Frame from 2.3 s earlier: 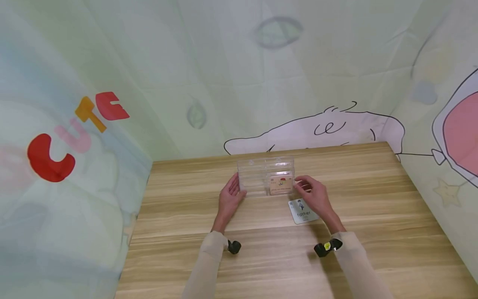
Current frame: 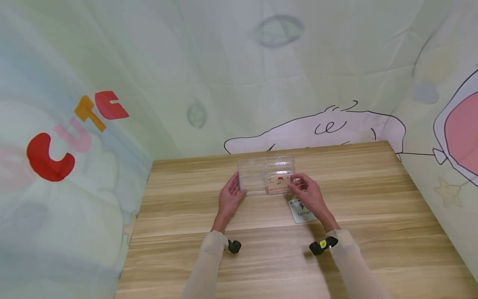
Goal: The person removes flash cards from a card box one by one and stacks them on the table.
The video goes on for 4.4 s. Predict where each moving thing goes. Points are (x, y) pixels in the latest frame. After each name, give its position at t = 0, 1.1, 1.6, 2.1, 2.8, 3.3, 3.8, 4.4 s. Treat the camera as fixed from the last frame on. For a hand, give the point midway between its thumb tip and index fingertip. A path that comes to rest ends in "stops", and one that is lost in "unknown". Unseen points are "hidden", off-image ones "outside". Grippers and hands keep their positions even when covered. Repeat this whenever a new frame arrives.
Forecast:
peach flash card with red-hatted child: (279, 184) (278, 186) (280, 185) (286, 186) (299, 199) (303, 205) (303, 208) (303, 209)
right hand: (280, 181) (278, 181) (280, 179) (285, 177) (297, 184) (299, 190) stops

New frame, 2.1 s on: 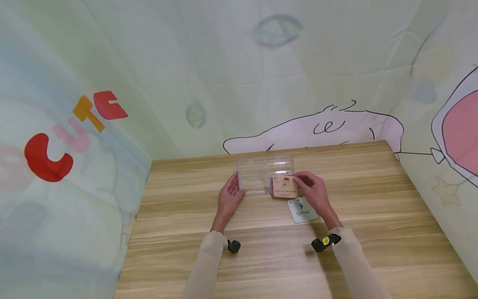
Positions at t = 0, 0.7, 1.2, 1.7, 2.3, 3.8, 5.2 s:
peach flash card with red-hatted child: (285, 186) (298, 199) (302, 205) (302, 207) stops
right hand: (284, 177) (295, 184) (298, 190) (297, 192) (297, 192) (304, 195) (288, 181)

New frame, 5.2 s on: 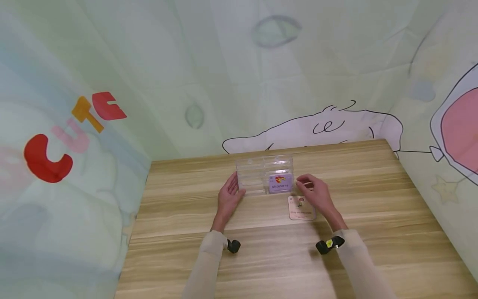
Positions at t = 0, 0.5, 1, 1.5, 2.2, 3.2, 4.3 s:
purple slippers flash card: (281, 184) (280, 183) (279, 184) (278, 184) (278, 186) (297, 191) (302, 204)
right hand: (287, 181) (281, 178) (281, 178) (280, 179) (279, 180) (296, 180) (301, 192)

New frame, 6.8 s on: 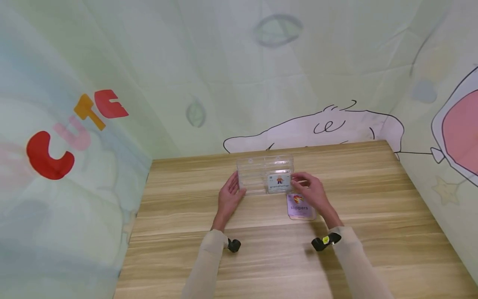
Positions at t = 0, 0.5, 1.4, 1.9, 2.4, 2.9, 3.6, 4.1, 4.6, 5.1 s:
pale blue grandfather flash card: (279, 183) (279, 183) (278, 183) (278, 185) (278, 185) (280, 185) (289, 187) (297, 195) (302, 201) (300, 205)
right hand: (282, 179) (281, 179) (280, 179) (280, 181) (280, 180) (281, 180) (288, 179) (296, 184) (301, 189) (299, 192)

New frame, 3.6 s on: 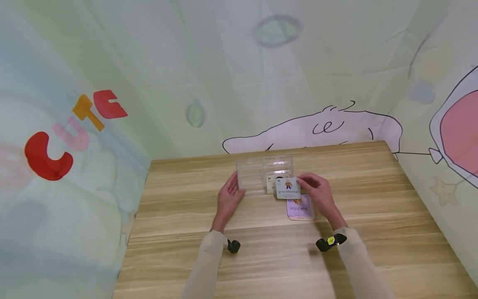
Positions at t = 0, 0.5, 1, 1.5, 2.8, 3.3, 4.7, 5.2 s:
pale blue grandfather flash card: (288, 188) (297, 196) (301, 201) (300, 205) (300, 210) stops
right hand: (288, 179) (296, 184) (300, 189) (298, 193) (301, 193) (300, 189) (283, 182) (279, 180)

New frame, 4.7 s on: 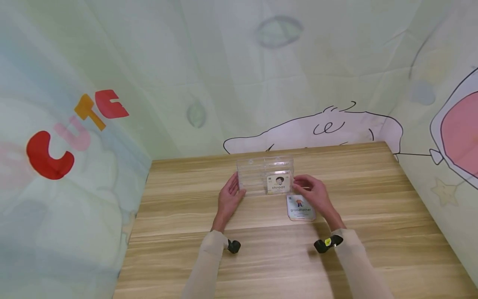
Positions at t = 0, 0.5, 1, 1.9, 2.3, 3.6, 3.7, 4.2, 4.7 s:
cream throat flash card: (279, 184) (278, 184) (278, 183) (278, 186) (281, 184) (297, 197) (298, 198) (301, 204) (302, 206)
right hand: (284, 182) (280, 180) (279, 181) (279, 181) (281, 180) (295, 185) (296, 186) (300, 192) (299, 194)

